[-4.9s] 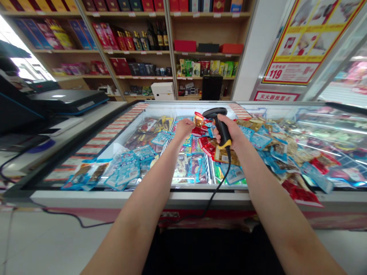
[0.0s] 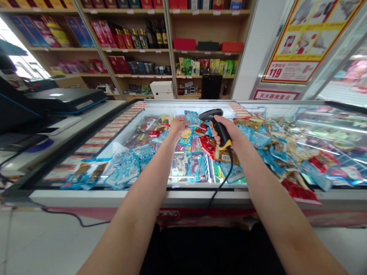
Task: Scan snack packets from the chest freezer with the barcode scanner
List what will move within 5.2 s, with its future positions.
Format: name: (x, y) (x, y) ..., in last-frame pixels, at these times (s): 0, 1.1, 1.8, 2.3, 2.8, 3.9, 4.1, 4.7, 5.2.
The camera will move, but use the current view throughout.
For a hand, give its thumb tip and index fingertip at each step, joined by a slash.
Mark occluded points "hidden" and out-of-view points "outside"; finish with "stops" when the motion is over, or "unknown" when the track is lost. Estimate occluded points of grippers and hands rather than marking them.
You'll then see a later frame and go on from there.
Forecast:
blue snack packet: (192, 118) (186, 119) (164, 135) stops
gold snack packet: hidden hidden hidden (200, 129) (195, 125) (192, 120) stops
left hand: (190, 123)/(189, 119) (177, 117)/(179, 116) (181, 124)/(181, 122) (200, 133)/(194, 133) (188, 126)/(189, 125) (189, 121)/(187, 118) stops
right hand: (214, 115)/(211, 125) (216, 115)/(213, 123) (221, 112)/(217, 121) (221, 111)/(216, 120) (220, 112)/(216, 121) (213, 116)/(211, 126) stops

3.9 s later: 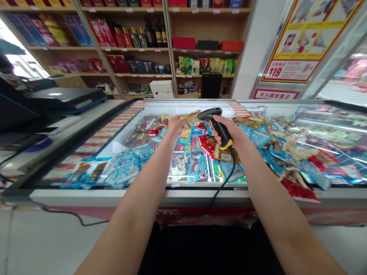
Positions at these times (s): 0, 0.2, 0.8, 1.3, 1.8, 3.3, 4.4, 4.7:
gold snack packet: (192, 119) (192, 119) (192, 120) (191, 119) (180, 115) (160, 133) stops
left hand: (189, 121)/(187, 117) (189, 121)/(187, 117) (189, 121)/(187, 117) (188, 121)/(187, 117) (172, 110)/(170, 111) (197, 127)/(194, 129) (198, 132)/(196, 128) unknown

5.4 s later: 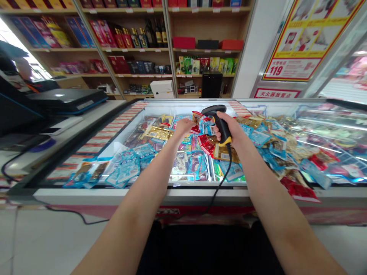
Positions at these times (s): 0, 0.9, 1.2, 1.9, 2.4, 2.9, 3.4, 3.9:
black and yellow barcode scanner: (220, 122) (220, 123) (220, 123) (221, 122) (222, 122) (228, 120) (226, 119) (223, 122)
small red snack packet: (197, 122) (197, 123) (197, 124) (172, 115) (164, 132) stops
blue snack packet with clear window: hidden hidden hidden hidden hidden (213, 128) (212, 126) (197, 121)
left hand: (194, 126)/(194, 126) (195, 126)/(194, 127) (194, 127)/(195, 127) (168, 115)/(169, 117) (167, 121)/(163, 118) (205, 127)/(202, 130) (210, 125)/(205, 127) (194, 117)/(187, 119)
right hand: (217, 112)/(214, 121) (216, 111)/(214, 121) (216, 111)/(214, 121) (218, 111)/(215, 121) (219, 110)/(216, 121) (225, 106)/(220, 116) (224, 106)/(219, 117) (219, 110)/(215, 120)

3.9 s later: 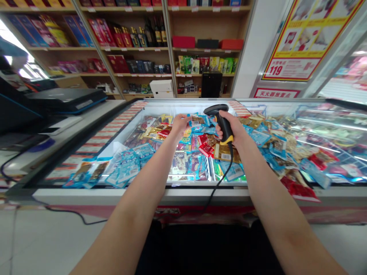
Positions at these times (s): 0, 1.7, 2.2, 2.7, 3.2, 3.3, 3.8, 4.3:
black and yellow barcode scanner: (223, 121) (217, 126) (220, 124) stops
blue snack packet with clear window: (197, 121) (195, 120) (189, 120) (176, 131) (163, 143) stops
left hand: (194, 116)/(187, 118) (191, 118)/(185, 118) (186, 115)/(181, 116) unknown
right hand: (219, 110)/(215, 120) (211, 117)/(211, 126) (214, 114)/(213, 123) (216, 113)/(214, 121) stops

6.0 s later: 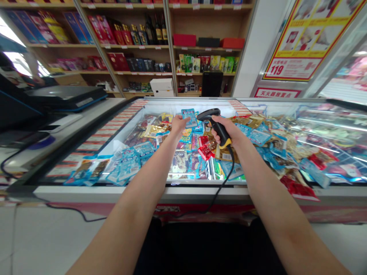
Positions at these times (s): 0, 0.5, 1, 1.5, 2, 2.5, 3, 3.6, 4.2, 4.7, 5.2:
black and yellow barcode scanner: (217, 125) (216, 125) (222, 122) (226, 120) (229, 119) (228, 120) (221, 123) (216, 126) (216, 127) (217, 127) (219, 124)
blue snack packet: hidden hidden (168, 112) (164, 118) (160, 124) (160, 124) (160, 124) (160, 124) (160, 124) (160, 124) hidden
blue snack packet: hidden hidden hidden hidden (212, 121) (211, 120) (195, 120) (189, 118) (189, 119) (189, 118) (169, 120)
right hand: (211, 116)/(210, 125) (211, 116)/(210, 125) (218, 112)/(215, 120) (223, 110)/(219, 118) (227, 109)/(222, 117) (225, 109)/(221, 117) (217, 113)/(214, 121) (212, 116)/(210, 125) (210, 117)/(209, 126) (211, 117)/(210, 126) (215, 115)/(212, 123)

